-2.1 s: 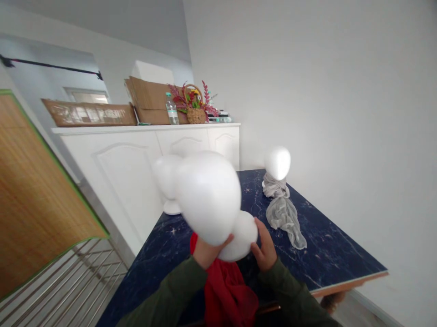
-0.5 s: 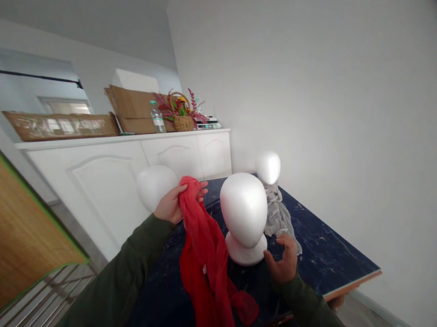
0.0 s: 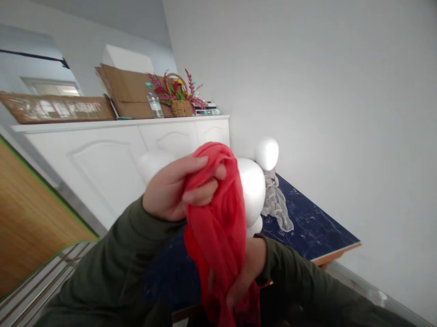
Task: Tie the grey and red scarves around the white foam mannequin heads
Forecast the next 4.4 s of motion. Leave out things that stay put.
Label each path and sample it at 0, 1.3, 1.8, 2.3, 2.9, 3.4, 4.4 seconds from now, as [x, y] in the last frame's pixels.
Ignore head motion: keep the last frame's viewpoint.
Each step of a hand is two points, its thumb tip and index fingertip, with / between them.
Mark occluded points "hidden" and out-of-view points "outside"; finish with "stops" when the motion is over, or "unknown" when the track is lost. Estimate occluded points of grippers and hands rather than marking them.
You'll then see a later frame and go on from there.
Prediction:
white foam mannequin head: [251, 193] [251, 193] [251, 193] [251, 193] [251, 193] [246, 194] [284, 168]
coral red scarf: [220, 223] hidden [272, 234] [279, 241] [246, 234] [246, 231] [286, 194]

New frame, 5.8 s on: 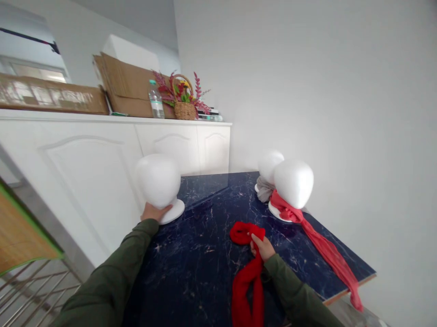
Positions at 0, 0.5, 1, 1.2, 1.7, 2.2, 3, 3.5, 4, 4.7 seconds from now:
white foam mannequin head: hidden [225, 205] [243, 215] [250, 235] stops
dark red scarf: [249, 268] [274, 302] outside outside [296, 317] outside [278, 273] [269, 291] [258, 318] [243, 288]

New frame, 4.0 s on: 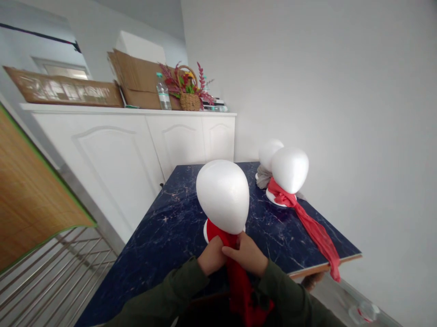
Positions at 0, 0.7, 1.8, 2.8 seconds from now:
white foam mannequin head: [223, 198] [223, 198] [230, 193] [313, 194]
dark red scarf: [236, 268] [227, 249] [230, 246] [303, 244]
left hand: [234, 246]/[243, 241] [196, 240]/[206, 235] [213, 230]/[216, 219] [261, 234]/[260, 220]
right hand: [224, 248]/[225, 231] [250, 230]/[250, 223] unknown

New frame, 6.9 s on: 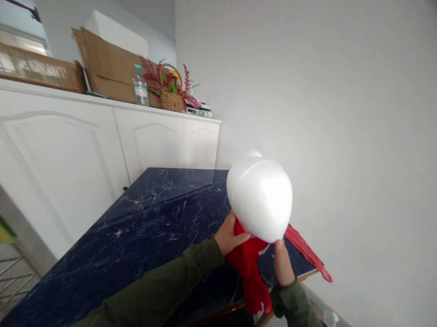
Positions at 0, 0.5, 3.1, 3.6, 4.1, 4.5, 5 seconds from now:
white foam mannequin head: [260, 200] [184, 193] [190, 194] [149, 170] [123, 166] [115, 167] [115, 167]
coral red scarf: [302, 247] [302, 247] [302, 247] [302, 247] [302, 247] [302, 247] [259, 216]
dark red scarf: [249, 259] [184, 254] [156, 248] stops
left hand: [249, 236]/[244, 207] [180, 227]/[189, 207] [182, 228]/[182, 207] [166, 205]/[161, 193] [139, 194]/[123, 186] [139, 220]/[113, 206] [212, 237]/[212, 221]
right hand: [276, 238]/[270, 225] [207, 219]/[216, 209] [209, 232]/[212, 220] [202, 239]/[206, 218] [202, 238]/[206, 219] [262, 208]/[275, 205] [258, 215]/[258, 214]

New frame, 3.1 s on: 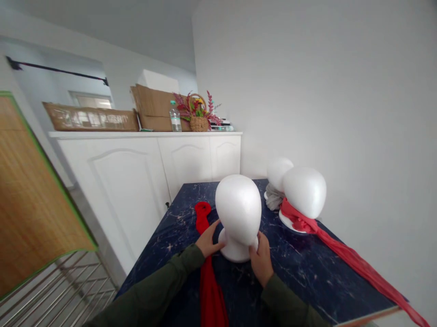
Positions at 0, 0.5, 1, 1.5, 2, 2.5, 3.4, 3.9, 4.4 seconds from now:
white foam mannequin head: [304, 193] [304, 193] [304, 193] [304, 193] [302, 196] [273, 213] [282, 221] stops
white foam mannequin head: [238, 212] [202, 191] [177, 188] stops
coral red scarf: [318, 232] [318, 232] [318, 232] [318, 232] [307, 232] [290, 276] [320, 252] [335, 185] [266, 213]
left hand: [224, 242]/[220, 220] [206, 219]/[201, 207] [183, 209]/[170, 203] [185, 234]/[165, 220] [257, 254]/[254, 235] [268, 256]/[260, 238] [234, 204]/[234, 207] [205, 157]/[206, 155] [188, 165]/[192, 168]
right hand: [251, 247]/[252, 234] [245, 254]/[245, 232] [244, 253]/[245, 233] [305, 220]/[319, 216] [301, 228]/[300, 227] [279, 266]/[273, 255] [318, 220]/[323, 226] outside [353, 226]/[318, 202]

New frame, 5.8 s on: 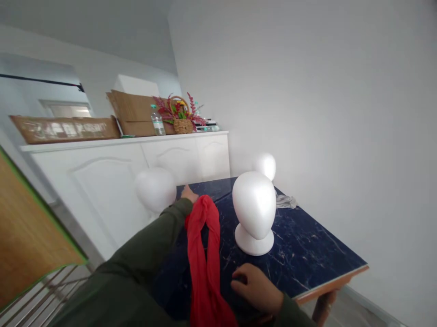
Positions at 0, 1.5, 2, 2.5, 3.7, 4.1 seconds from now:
white foam mannequin head: [264, 165] [264, 165] [257, 175] [249, 188] [269, 215] [269, 215]
grey scarf: [285, 202] [265, 194] [265, 208] [266, 228] [265, 278] [286, 280]
right hand: [235, 282]/[234, 279] [266, 202]/[269, 195] unknown

